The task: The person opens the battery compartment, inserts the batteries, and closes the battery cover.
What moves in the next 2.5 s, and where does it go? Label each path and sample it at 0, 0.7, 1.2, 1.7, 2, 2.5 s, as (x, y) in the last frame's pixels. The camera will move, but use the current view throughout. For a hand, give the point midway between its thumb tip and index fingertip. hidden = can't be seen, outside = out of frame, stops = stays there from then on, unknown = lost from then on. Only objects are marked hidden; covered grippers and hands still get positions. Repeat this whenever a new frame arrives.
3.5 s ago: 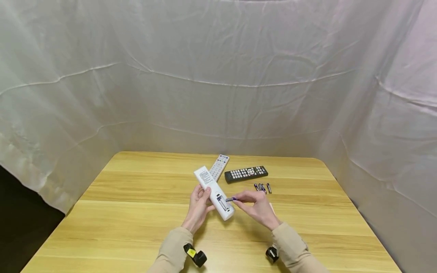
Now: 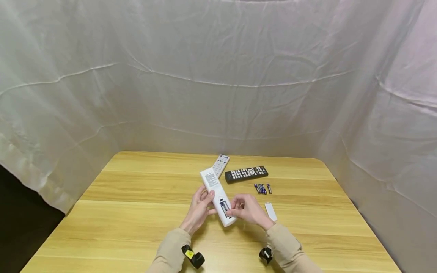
right hand: (231, 212) (230, 212) (231, 213) (233, 205) (240, 199) (247, 193)

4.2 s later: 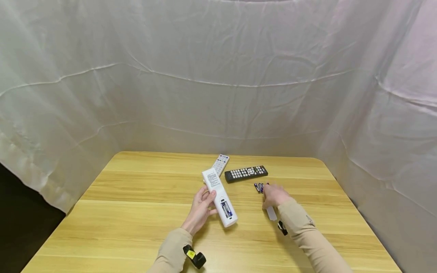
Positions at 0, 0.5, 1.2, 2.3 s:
white battery cover: (271, 212) (271, 212) (262, 204) (250, 192)
right hand: (267, 205) (268, 204) (260, 198) (250, 186)

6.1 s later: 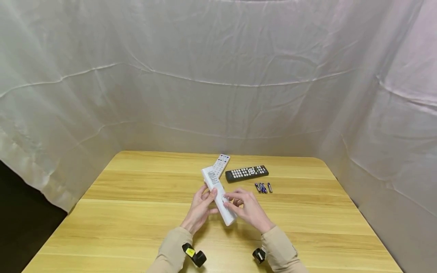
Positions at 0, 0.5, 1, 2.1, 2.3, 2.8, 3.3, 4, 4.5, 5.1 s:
white remote control: (219, 196) (218, 196) (219, 196) (217, 195) (217, 195) (213, 194) (204, 193) (185, 184) (181, 177) (178, 178)
left hand: (216, 185) (216, 185) (217, 185) (215, 185) (215, 186) (213, 185) (205, 184) (189, 176) (186, 171) (183, 177)

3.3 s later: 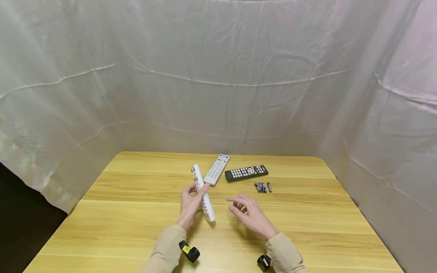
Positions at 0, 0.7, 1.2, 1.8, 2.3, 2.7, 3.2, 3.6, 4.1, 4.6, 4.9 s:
white remote control: (203, 193) (184, 184) (180, 178) (177, 178) (176, 181) (176, 182) stops
left hand: (204, 184) (188, 176) (185, 172) (182, 177) (182, 178) (182, 180) (182, 176) (193, 168) (210, 168) (222, 173) (222, 175)

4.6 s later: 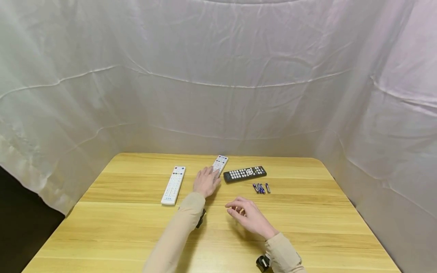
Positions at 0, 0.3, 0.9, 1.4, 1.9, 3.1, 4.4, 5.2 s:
white remote control: (215, 171) (215, 171) (212, 175) (209, 181) (208, 182) (215, 182) (215, 189) (214, 191)
left hand: (221, 174) (220, 176) (216, 179) (213, 182) (211, 181) (216, 175) (214, 183) (210, 184)

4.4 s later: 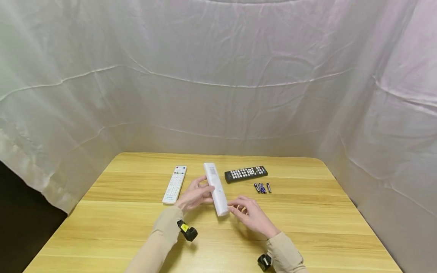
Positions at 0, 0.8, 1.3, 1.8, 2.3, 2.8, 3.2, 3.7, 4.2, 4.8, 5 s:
right hand: (230, 208) (230, 205) (226, 198) (222, 198) stops

